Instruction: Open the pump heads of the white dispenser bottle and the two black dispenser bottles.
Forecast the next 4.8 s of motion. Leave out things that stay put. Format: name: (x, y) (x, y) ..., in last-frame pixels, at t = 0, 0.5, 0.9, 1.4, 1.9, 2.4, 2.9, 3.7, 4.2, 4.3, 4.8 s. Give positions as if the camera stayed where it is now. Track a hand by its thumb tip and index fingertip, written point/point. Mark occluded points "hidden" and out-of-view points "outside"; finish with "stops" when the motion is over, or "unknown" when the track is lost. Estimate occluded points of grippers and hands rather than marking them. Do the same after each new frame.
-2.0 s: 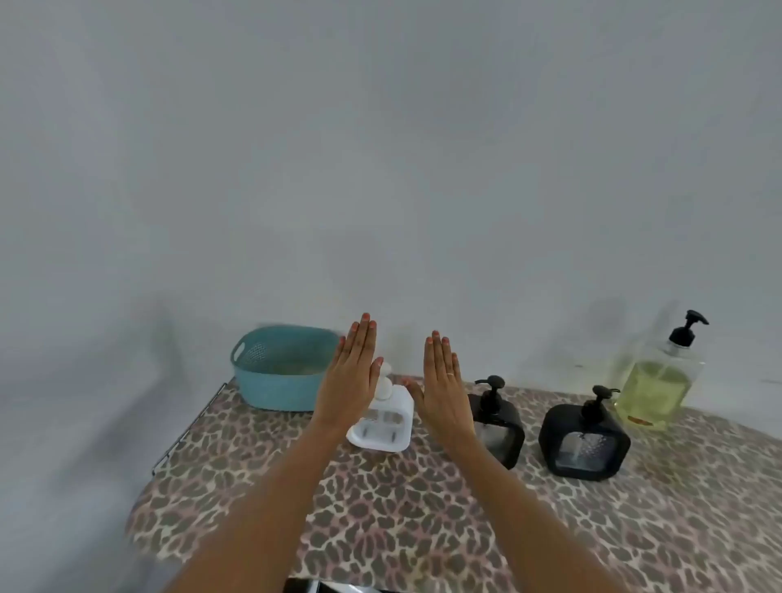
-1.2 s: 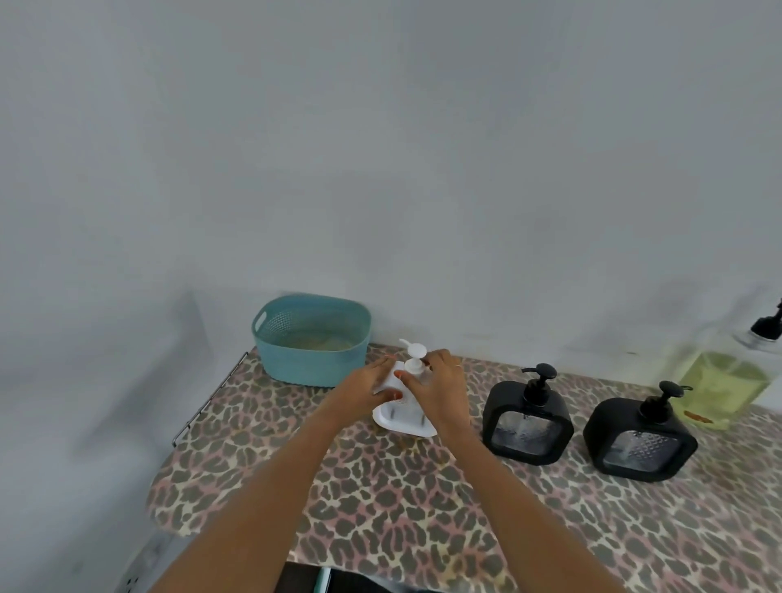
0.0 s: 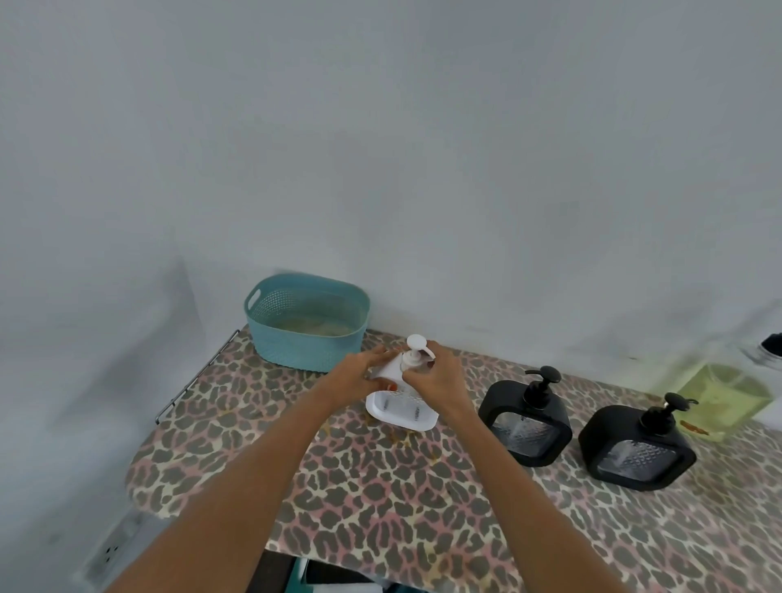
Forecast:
white pump head: (414, 352) (415, 352) (415, 352) (417, 341) (440, 312) (422, 385) (386, 467) (402, 451) stops
left hand: (394, 383)/(395, 346) (395, 385)/(395, 347) (396, 384)/(395, 346) (394, 383)/(395, 345) (392, 384)/(394, 345) (393, 382)/(395, 344) (392, 384)/(394, 345) (494, 383)/(492, 346) (511, 417)/(517, 377) stops
right hand: (405, 371)/(409, 346) (403, 368)/(419, 337) (402, 367)/(415, 344) (405, 354)/(418, 335) (430, 316)/(445, 298) (410, 375)/(422, 381) (379, 454)/(396, 476) (539, 395)/(552, 398) (515, 390)/(532, 388) (518, 389)/(528, 389) (528, 401)/(523, 384)

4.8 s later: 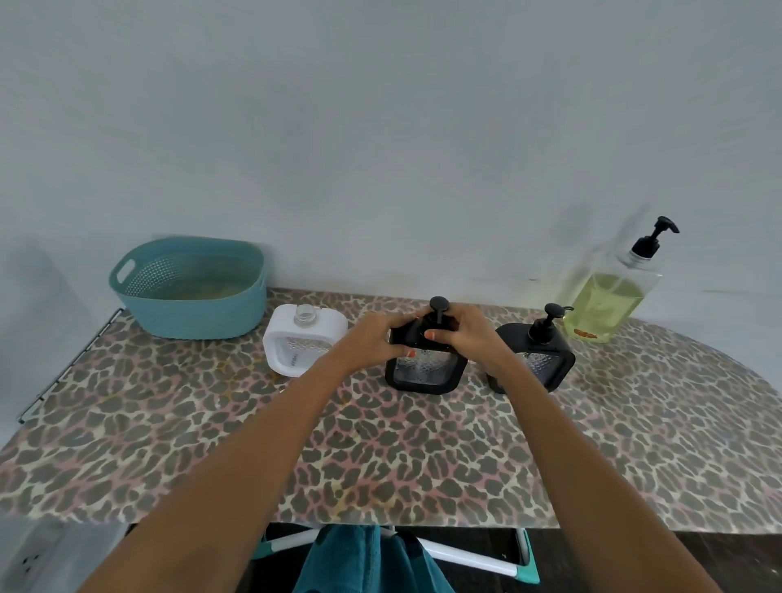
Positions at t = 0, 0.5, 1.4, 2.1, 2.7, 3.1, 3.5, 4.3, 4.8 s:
black pump head: (436, 317) (435, 315) (435, 314) (436, 316) (459, 281) (475, 280) (438, 393) (426, 425) (431, 431)
left hand: (407, 350)/(415, 312) (407, 349)/(411, 313) (409, 349)/(412, 313) (409, 349)/(411, 312) (406, 354)/(411, 316) (402, 352)/(409, 310) (400, 353)/(408, 311) (409, 355)/(413, 311) (492, 345)/(490, 293)
right hand: (425, 332)/(421, 317) (424, 326)/(432, 307) (422, 326)/(441, 312) (416, 324)/(443, 306) (442, 282)/(463, 273) (455, 274)/(476, 267) (418, 387)/(438, 392) (417, 400)/(443, 403) (526, 340)/(539, 337)

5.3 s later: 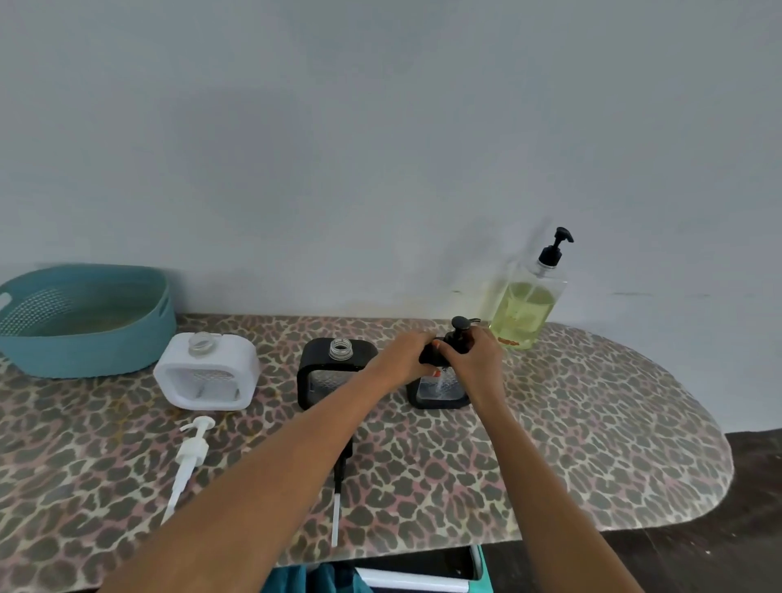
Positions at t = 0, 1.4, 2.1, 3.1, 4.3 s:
black pump head: (458, 336) (457, 336) (455, 337) (474, 314) (460, 444)
right hand: (437, 340)/(454, 336) (440, 343)/(463, 329) (445, 350)/(460, 330) (461, 317)/(478, 305) (442, 445)/(467, 436)

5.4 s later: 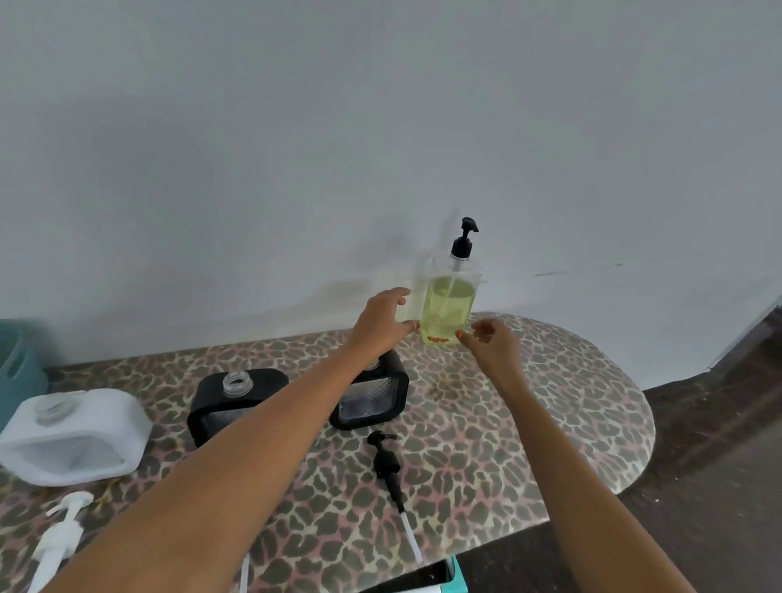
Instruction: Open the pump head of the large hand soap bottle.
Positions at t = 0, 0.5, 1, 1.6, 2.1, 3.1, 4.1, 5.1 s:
large clear bottle of yellow soap: (448, 303) (449, 301) (452, 303) (428, 289) (317, 444) (299, 490) stops
black pump head with long tube: (462, 246) (462, 246) (465, 250) (447, 186) (318, 347) (285, 412) (294, 405) (289, 406)
left hand: (418, 320)/(407, 284) (434, 307)/(420, 270) (446, 300)/(437, 271) (420, 276)/(407, 230) (307, 434)/(294, 371) (327, 465)/(306, 391) (317, 463)/(301, 386) (317, 464)/(302, 384)
right hand: (456, 332)/(471, 328) (442, 304)/(463, 278) (444, 308)/(465, 283) (419, 292)/(448, 255) (304, 456)/(329, 411) (275, 411)/(292, 392) (280, 407)/(297, 396) (272, 411)/(295, 356)

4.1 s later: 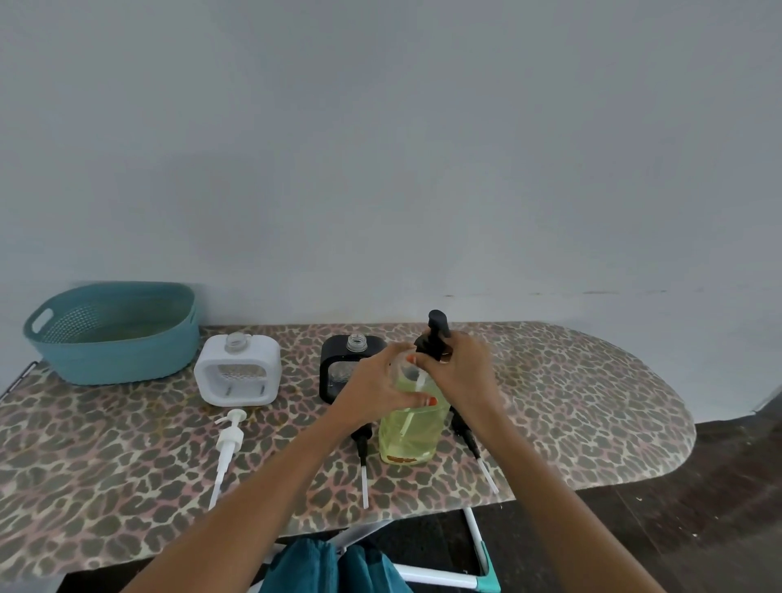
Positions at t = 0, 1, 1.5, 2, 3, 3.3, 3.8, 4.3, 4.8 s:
black pump head with long tube: (433, 342) (433, 340) (431, 341) (431, 341) (430, 341) (431, 340) (431, 340) (436, 327) (498, 255)
right hand: (411, 350)/(421, 345) (409, 351)/(426, 314) (409, 350)/(429, 330) (414, 354)/(420, 331) (413, 350)/(422, 324) (422, 353)/(430, 327) (423, 352)/(429, 323) (420, 335)/(438, 320) (479, 257)/(497, 246)

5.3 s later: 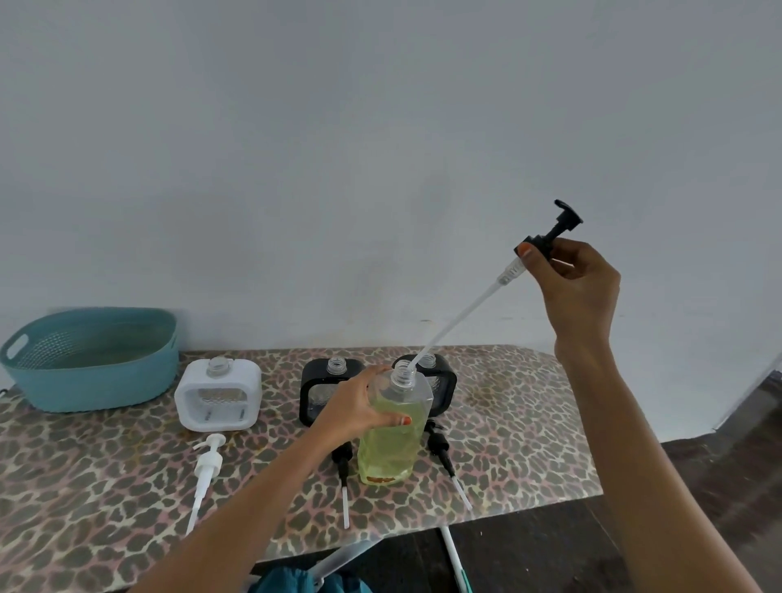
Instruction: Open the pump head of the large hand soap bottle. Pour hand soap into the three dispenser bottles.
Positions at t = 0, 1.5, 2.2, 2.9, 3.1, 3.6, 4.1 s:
white square dispenser bottle: (219, 395) (219, 395) (219, 395) (219, 395) (219, 395) (223, 394) (213, 357)
black pump head with long tube: (535, 249) (569, 453) (554, 457) stops
left hand: (411, 423)/(391, 366) (408, 423)/(390, 365) (413, 423)/(393, 367) (399, 419)/(381, 360) (293, 378)/(283, 350) (222, 409)/(204, 368) (210, 366)/(188, 336)
right hand: (522, 240)/(538, 239) (555, 431)/(564, 446) (454, 417)/(464, 402) (386, 448)/(388, 407) (391, 452)/(391, 409) (399, 461)/(397, 417) (385, 450)/(390, 408)

